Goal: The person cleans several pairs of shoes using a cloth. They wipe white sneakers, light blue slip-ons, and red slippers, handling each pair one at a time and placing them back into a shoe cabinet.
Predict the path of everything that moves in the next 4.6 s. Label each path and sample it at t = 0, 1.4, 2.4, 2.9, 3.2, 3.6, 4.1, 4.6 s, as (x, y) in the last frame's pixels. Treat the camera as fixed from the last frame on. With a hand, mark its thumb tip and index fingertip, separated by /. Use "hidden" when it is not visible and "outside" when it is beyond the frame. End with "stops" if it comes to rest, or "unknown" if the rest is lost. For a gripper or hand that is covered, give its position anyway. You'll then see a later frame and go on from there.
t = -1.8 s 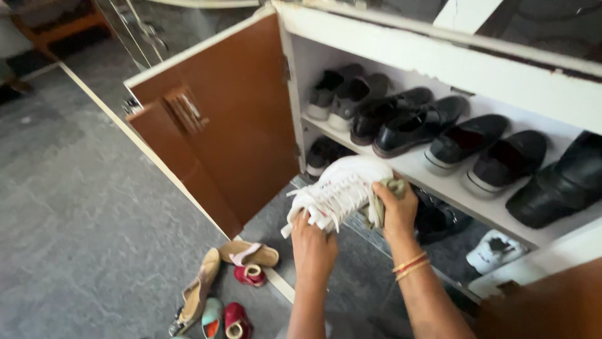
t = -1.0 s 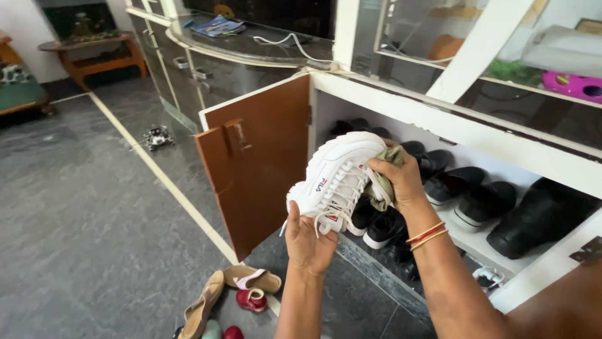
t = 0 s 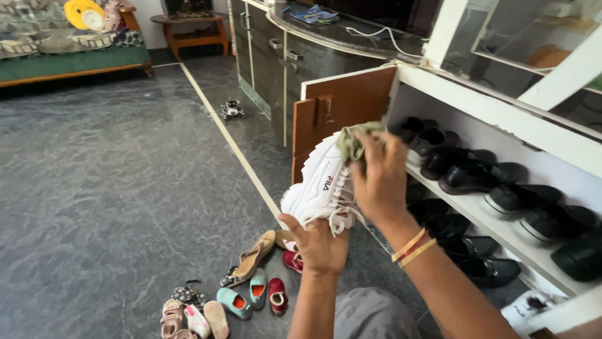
white FILA sneaker: (322, 184) (356, 174) (371, 184) (372, 185) (399, 167) (385, 169) (382, 169) (392, 175)
olive green cloth: (357, 141) (373, 175) (411, 159) (429, 164) (379, 163) (421, 159) (438, 158) (442, 162)
left hand: (275, 215)/(320, 180) (339, 185)/(365, 178) (390, 212)/(391, 191) (387, 213)/(385, 199) (374, 184)/(384, 180) (345, 179)/(377, 167) (338, 179)/(368, 168) (347, 179)/(382, 173)
right hand: (355, 166)/(353, 137) (374, 193)/(374, 177) (413, 176)/(407, 161) (436, 179)/(433, 167) (382, 180)/(379, 175) (421, 175)/(424, 160) (434, 173)/(440, 157) (427, 174)/(442, 161)

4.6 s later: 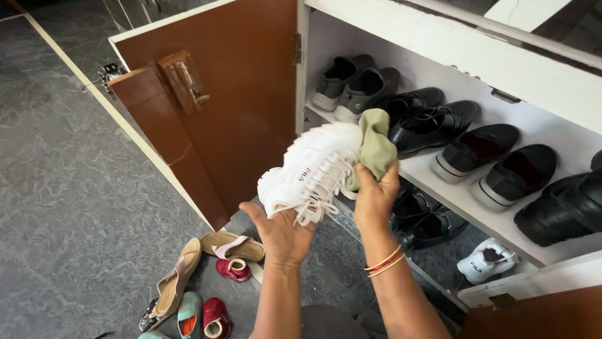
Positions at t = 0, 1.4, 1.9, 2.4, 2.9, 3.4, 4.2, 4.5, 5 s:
white FILA sneaker: (312, 171) (372, 202) (449, 245) (466, 246) stops
olive green cloth: (375, 144) (379, 288) (449, 273) (453, 267) (362, 211) (231, 254) (222, 282) (215, 284) (238, 270)
light blue slip-on shoe: (154, 336) (154, 336) (154, 336) (154, 336) (154, 336) (154, 336) (154, 336) outside (180, 307)
left hand: (240, 206)/(296, 174) (365, 218)/(379, 214) (381, 205)/(386, 203) (380, 200)/(383, 200) (344, 200)/(332, 204) (223, 248)/(241, 238) outside outside (186, 336)/(179, 330)
right hand: (357, 165)/(375, 142) (375, 243)/(378, 250) (474, 245)/(477, 250) (470, 242)/(485, 244) (371, 196)/(372, 198) (219, 272)/(225, 242) (231, 267)/(227, 268) (210, 285)/(217, 265) (234, 270)/(239, 252)

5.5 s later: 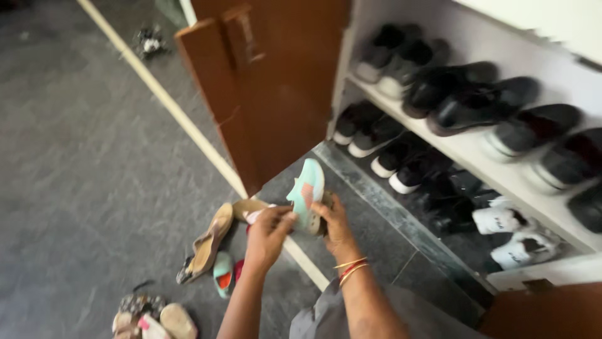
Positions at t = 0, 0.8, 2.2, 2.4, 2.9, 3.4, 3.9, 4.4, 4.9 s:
olive green cloth: (325, 209) (342, 188) (451, 170) (507, 163) (475, 172) (437, 181) (457, 178) (447, 171) (445, 185)
light blue slip-on shoe: (307, 193) (311, 200) (430, 162) (447, 177) (441, 176) (460, 161) (427, 167) (439, 149) (456, 156)
left hand: (290, 217)/(287, 212) (292, 198)/(302, 195) (429, 177)/(444, 175) (454, 193)/(453, 186) (477, 226)/(483, 193) (469, 216)/(469, 184) (470, 221)/(470, 193) (416, 171)/(436, 167) (407, 166)/(448, 163)
right hand: (313, 201)/(315, 187) (343, 224)/(341, 186) (442, 179)/(451, 167) (494, 167)/(517, 155) (471, 190)/(483, 168) (434, 199)/(434, 189) (449, 194)/(457, 179) (439, 193)/(446, 169) (444, 205)/(443, 178)

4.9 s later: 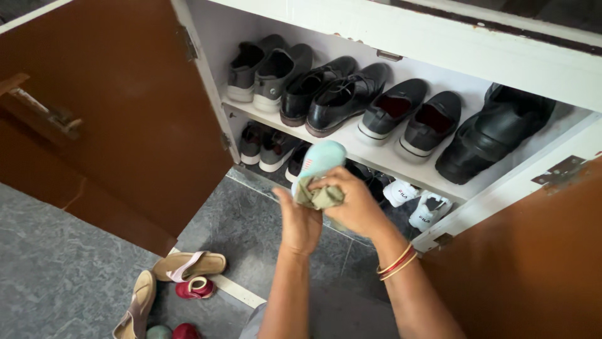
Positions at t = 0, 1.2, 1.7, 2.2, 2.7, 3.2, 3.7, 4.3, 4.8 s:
olive green cloth: (318, 194) (329, 166) (355, 169) (359, 171) (328, 175) (326, 172) (302, 215) (325, 204) (340, 184)
light blue slip-on shoe: (319, 165) (310, 168) (342, 191) (337, 183) (301, 183) (288, 177) (272, 182) (295, 184) (329, 185)
left hand: (277, 189)/(316, 172) (292, 179)/(311, 169) (321, 183)/(339, 176) (314, 182)/(324, 170) (281, 180)/(304, 170) (284, 179)/(271, 165) (252, 183)/(252, 170) (274, 183)/(292, 174) (316, 180)/(318, 163)
right hand: (324, 212)/(314, 188) (325, 189)/(325, 169) (357, 178)/(358, 153) (357, 174)/(362, 153) (323, 184)/(328, 166) (322, 186)/(334, 160) (314, 225)/(307, 210) (321, 207)/(318, 198) (336, 194)/(331, 172)

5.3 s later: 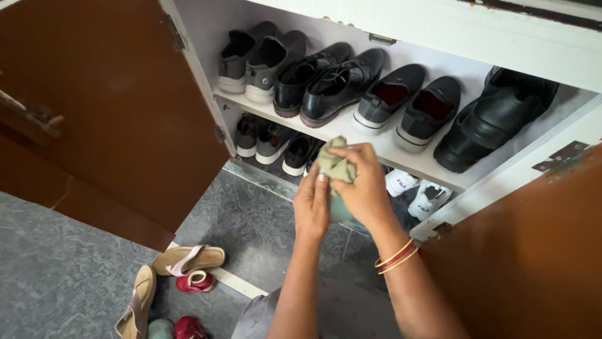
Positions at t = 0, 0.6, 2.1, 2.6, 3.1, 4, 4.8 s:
olive green cloth: (336, 162) (361, 152) (338, 244) (356, 233) (350, 218) (335, 209) (328, 201)
light blue slip-on shoe: (339, 202) (340, 190) (323, 211) (332, 209) (331, 194) (318, 188) (313, 177)
left hand: (322, 175)/(320, 158) (319, 177)/(328, 160) (304, 196)/(297, 188) (316, 198)/(306, 185) (316, 167)/(307, 152) (269, 139)/(256, 124) (246, 135)/(250, 123)
right hand: (334, 180)/(329, 154) (360, 161)/(359, 138) (326, 227)/(335, 217) (339, 224)/(344, 211) (336, 212)/(341, 202) (325, 208)/(327, 194) (324, 199)/(322, 183)

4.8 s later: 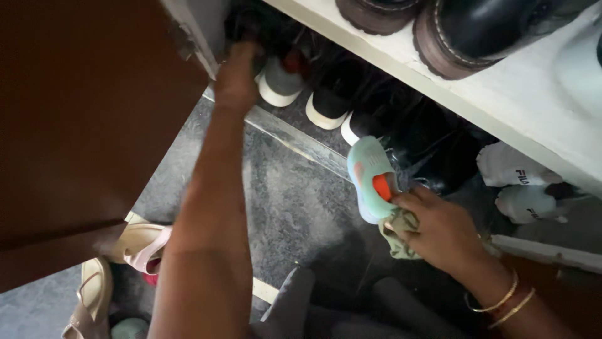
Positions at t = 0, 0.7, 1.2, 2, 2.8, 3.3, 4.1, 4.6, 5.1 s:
olive green cloth: (400, 233) (358, 191) (356, 188) (357, 205) (366, 206) (372, 218) (380, 235) (381, 241) (440, 188)
light blue slip-on shoe: (373, 179) (333, 152) (330, 147) (317, 159) (343, 164) (334, 207) (363, 212) (365, 218) (390, 135)
grey sneaker with white sole: (287, 71) (293, 62) (264, 27) (258, 45) stops
pair of black sneakers with white soles: (352, 102) (352, 102) (352, 102) (355, 98) (305, 84) (318, 90) stops
pair of black loafers: (435, 153) (435, 153) (435, 153) (435, 153) (435, 153) (443, 146) (423, 136) (550, 194) (550, 194)
left hand: (246, 75)/(255, 51) (293, 97)/(285, 81) (237, 25)/(233, 16) (372, 129)/(383, 113) (327, 116)/(330, 75) (439, 204)/(441, 170) (389, 165)/(394, 141) (352, 223)/(353, 198) (393, 161)/(366, 137)
right hand: (393, 227)/(390, 194) (362, 186)/(356, 173) (358, 186)/(353, 167) (367, 205)/(353, 187) (368, 203)/(364, 186) (362, 235)/(360, 227) (387, 239)/(375, 218) (378, 240)/(377, 222) (450, 187)/(484, 153)

